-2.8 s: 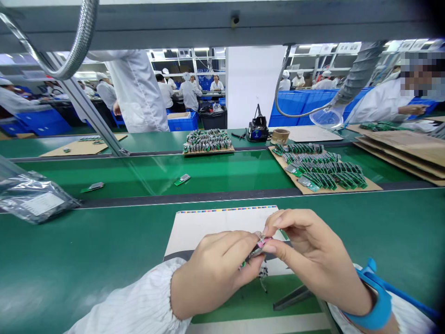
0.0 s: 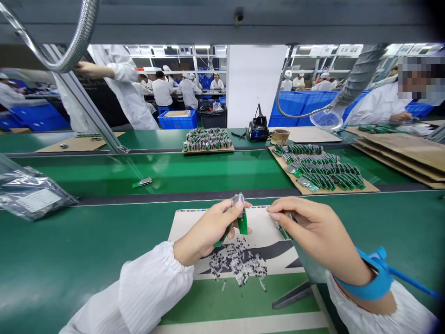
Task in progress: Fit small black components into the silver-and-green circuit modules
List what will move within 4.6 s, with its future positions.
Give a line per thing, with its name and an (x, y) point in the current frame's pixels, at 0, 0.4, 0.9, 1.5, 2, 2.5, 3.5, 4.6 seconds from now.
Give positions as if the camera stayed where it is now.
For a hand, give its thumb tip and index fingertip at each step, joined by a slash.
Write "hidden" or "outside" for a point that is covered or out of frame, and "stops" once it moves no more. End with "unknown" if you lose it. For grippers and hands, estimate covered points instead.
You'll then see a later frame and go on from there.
silver-and-green circuit module: (241, 212) (259, 233) (262, 237) (261, 237) (260, 236) (257, 241) (256, 232) (276, 221)
silver-and-green circuit module: (143, 183) (143, 183) (143, 183) (143, 183) (143, 183) (143, 183) (143, 183) (228, 174)
silver-and-green circuit module: (221, 238) (236, 233) (237, 243) (237, 245) (238, 246) hidden hidden hidden
left hand: (246, 198)/(250, 210) (265, 237)/(264, 237) (268, 252)/(265, 248) (266, 251)/(264, 249) (260, 249)/(264, 244) (258, 249)/(258, 247) (253, 242)/(255, 240) (237, 180)/(234, 177)
right hand: (274, 213)/(269, 218) (283, 228)/(282, 230) (283, 236)/(275, 248) (282, 235)/(275, 247) (275, 236)/(282, 226) (271, 235)/(275, 228) (265, 231)/(267, 227) (267, 209)/(268, 210)

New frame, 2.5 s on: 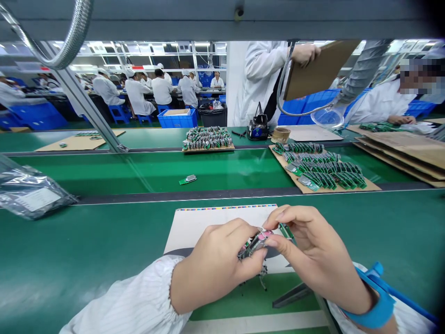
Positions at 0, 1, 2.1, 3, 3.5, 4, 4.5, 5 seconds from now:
silver-and-green circuit module: (259, 242) (257, 233) (277, 221) (278, 229) stops
silver-and-green circuit module: (188, 179) (188, 179) (229, 173) (213, 164) (205, 177) (227, 196) (236, 202) (261, 233)
silver-and-green circuit module: hidden hidden hidden (206, 181) (193, 197) (212, 217) (221, 226) (232, 228)
left hand: (258, 248)/(259, 246) (253, 242)/(255, 240) (237, 179)/(234, 176) (214, 161)/(219, 164) (203, 173)/(210, 174) (229, 197)/(231, 188) (233, 194)/(236, 189) (261, 238)/(255, 231)
right hand: (272, 235)/(276, 227) (265, 230)/(268, 226) (267, 208)/(268, 209) (245, 237)/(246, 238) (249, 232)/(246, 237) (259, 209)/(253, 215) (274, 219)/(272, 225) (289, 222)/(286, 229)

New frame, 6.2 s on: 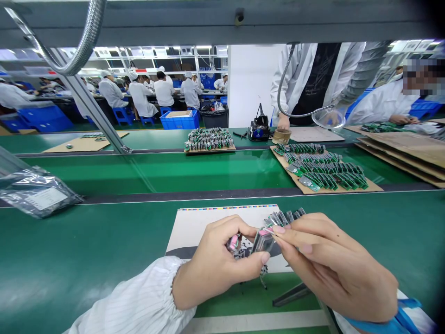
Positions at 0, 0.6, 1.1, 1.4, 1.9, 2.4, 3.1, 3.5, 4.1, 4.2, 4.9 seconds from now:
silver-and-green circuit module: (262, 243) (262, 244) (262, 244) (263, 243) (264, 243) (266, 245) (267, 244) (299, 196) (323, 218) (324, 223) (324, 223)
silver-and-green circuit module: (233, 243) (233, 244) (233, 244) (234, 246) (235, 248) (238, 254) (236, 253) (222, 207) (224, 206) stops
left hand: (264, 255)/(255, 248) (263, 255)/(255, 248) (262, 255)/(255, 249) (261, 255)/(254, 252) (261, 255)/(256, 250) (263, 256)/(260, 254) (261, 253)/(263, 247) (240, 206)/(240, 197) (227, 202)/(227, 180) (227, 202)/(227, 180) (233, 202)/(228, 180)
right hand: (288, 239)/(281, 255) (288, 244)/(281, 259) (286, 243)/(276, 253) (287, 234)/(294, 258) (282, 239)/(288, 225) (278, 238)/(282, 229) (272, 241)/(271, 227) (295, 198)/(298, 195) (307, 201)/(324, 209) (296, 204)/(305, 208) (253, 239)/(251, 243)

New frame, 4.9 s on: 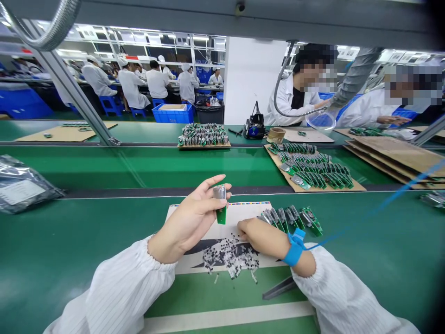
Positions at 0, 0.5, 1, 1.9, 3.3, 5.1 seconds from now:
silver-and-green circuit module: (220, 203) (239, 222) (258, 241) (256, 242) (253, 231) hidden
row of silver-and-green circuit modules: (290, 220) (290, 220) (290, 220) (290, 220) (290, 220) (295, 212)
left hand: (228, 199)/(224, 176) (249, 212)/(248, 195) (272, 267)/(264, 238) (269, 266)/(268, 238) (260, 246)/(244, 232) (308, 198)/(303, 195)
right hand: (246, 236)/(243, 240) (271, 214)/(260, 219) (283, 232)/(279, 244) (281, 236)/(286, 262) (258, 234)/(257, 226) (301, 207)/(301, 199)

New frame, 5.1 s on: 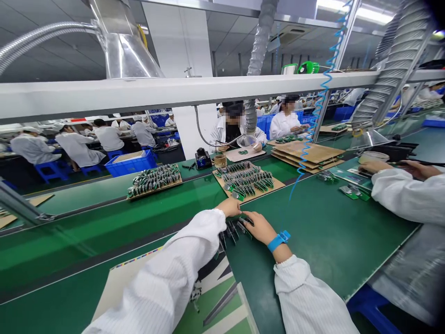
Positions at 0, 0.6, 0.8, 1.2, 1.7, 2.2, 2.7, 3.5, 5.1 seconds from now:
row of silver-and-green circuit modules: (234, 229) (224, 237) (225, 235) (233, 230) (268, 212) (298, 195) (301, 194) (303, 199) (303, 199)
silver-and-green circuit module: hidden hidden hidden hidden hidden hidden hidden (30, 266) (79, 227)
left hand: (243, 212)/(242, 210) (211, 261)/(220, 225) (212, 259)/(223, 224) (223, 253)/(230, 219) (264, 226)/(266, 205) (296, 197)/(294, 193) (291, 197)/(289, 188) (116, 271)/(122, 271) (89, 219)/(91, 217)
right hand: (243, 222)/(242, 214) (235, 231)/(236, 221) (234, 229)/(236, 219) (243, 223)/(244, 216) (276, 208)/(277, 203) (303, 190)/(303, 187) (312, 187)/(315, 182) (211, 250)/(205, 239) unknown

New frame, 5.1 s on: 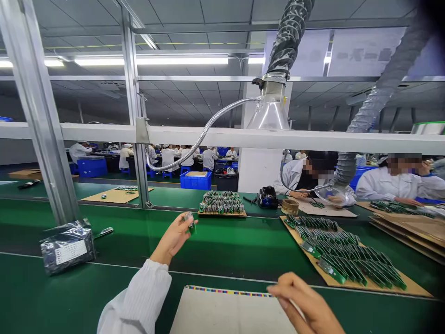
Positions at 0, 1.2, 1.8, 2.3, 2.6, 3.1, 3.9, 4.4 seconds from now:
silver-and-green circuit module: (190, 222) (287, 330) (286, 332) outside outside outside outside (290, 330)
left hand: (193, 217)/(193, 216) outside outside outside outside outside outside outside

